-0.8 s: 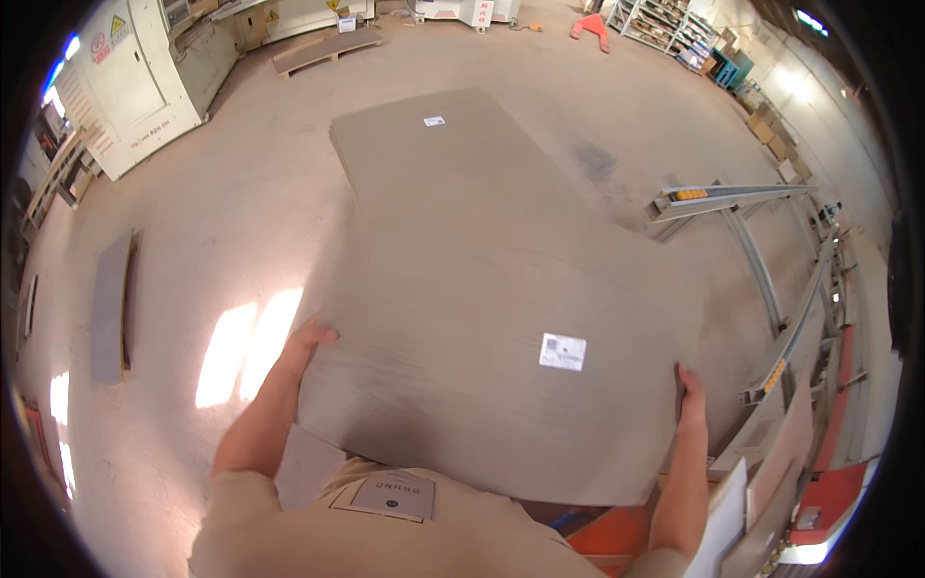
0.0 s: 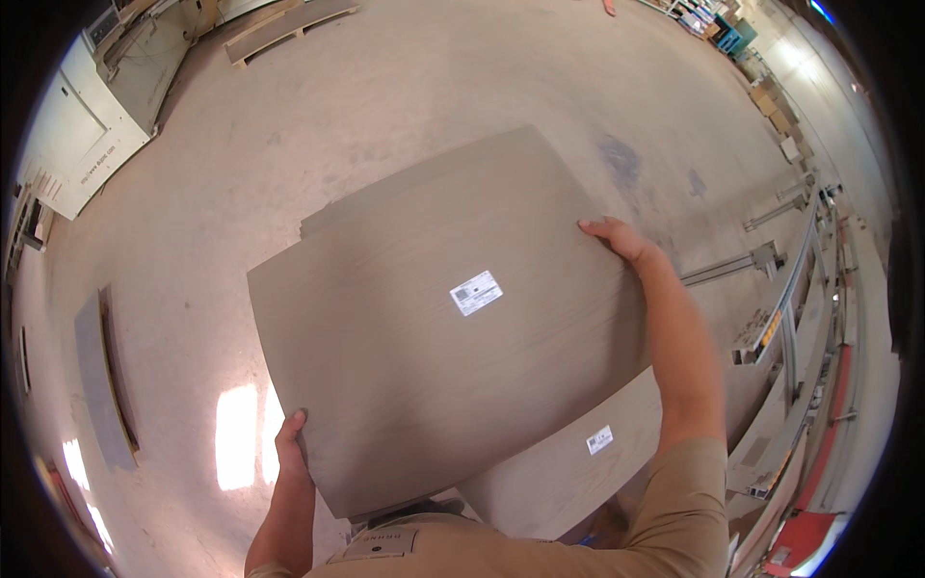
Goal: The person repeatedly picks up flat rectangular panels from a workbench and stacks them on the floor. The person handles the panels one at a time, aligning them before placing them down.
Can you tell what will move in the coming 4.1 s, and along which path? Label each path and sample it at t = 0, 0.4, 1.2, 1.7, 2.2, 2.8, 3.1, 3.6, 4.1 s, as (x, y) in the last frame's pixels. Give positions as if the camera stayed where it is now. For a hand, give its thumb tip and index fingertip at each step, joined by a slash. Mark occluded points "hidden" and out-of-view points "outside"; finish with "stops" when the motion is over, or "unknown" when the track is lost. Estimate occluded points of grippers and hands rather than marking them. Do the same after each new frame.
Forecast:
large grey-brown panel with label: (448, 318) (452, 275) (452, 263) (563, 367) stops
olive-brown panel with label: hidden hidden hidden hidden (741, 555) (741, 555) (741, 555) (745, 553) outside
left hand: (298, 411)/(314, 395) (353, 346)/(360, 344) (362, 359)/(364, 348) (353, 412)/(332, 376) outside/(660, 576) (707, 551)/(719, 540) (713, 549)/(725, 536) (729, 525)/(737, 516) (734, 512)/(742, 503)
right hand: (583, 221)/(593, 222) (601, 193)/(613, 184) (592, 182)/(606, 174) (561, 496)/(587, 472) outside outside outside (730, 550)/(740, 548) outside

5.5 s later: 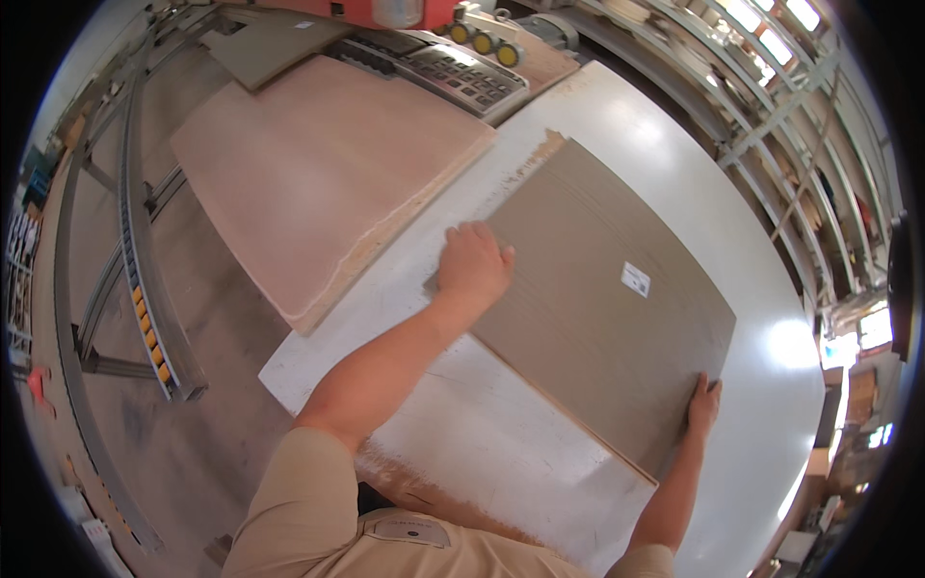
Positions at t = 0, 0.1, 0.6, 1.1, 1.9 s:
olive-brown panel with label: (593, 303) (600, 317) (646, 399) (647, 425) (656, 396)
olive-brown panel with label: (275, 43) (275, 43) (275, 43) (274, 100) (375, 155)
left hand: (508, 255)/(477, 239) (514, 270)/(483, 251) (573, 393)/(555, 372) (375, 177)/(352, 151) (359, 146)/(339, 131)
right hand: (703, 374)/(719, 381) (704, 388)/(718, 393) (720, 455)/(724, 458) (602, 331)/(627, 297) (598, 290)/(589, 283)

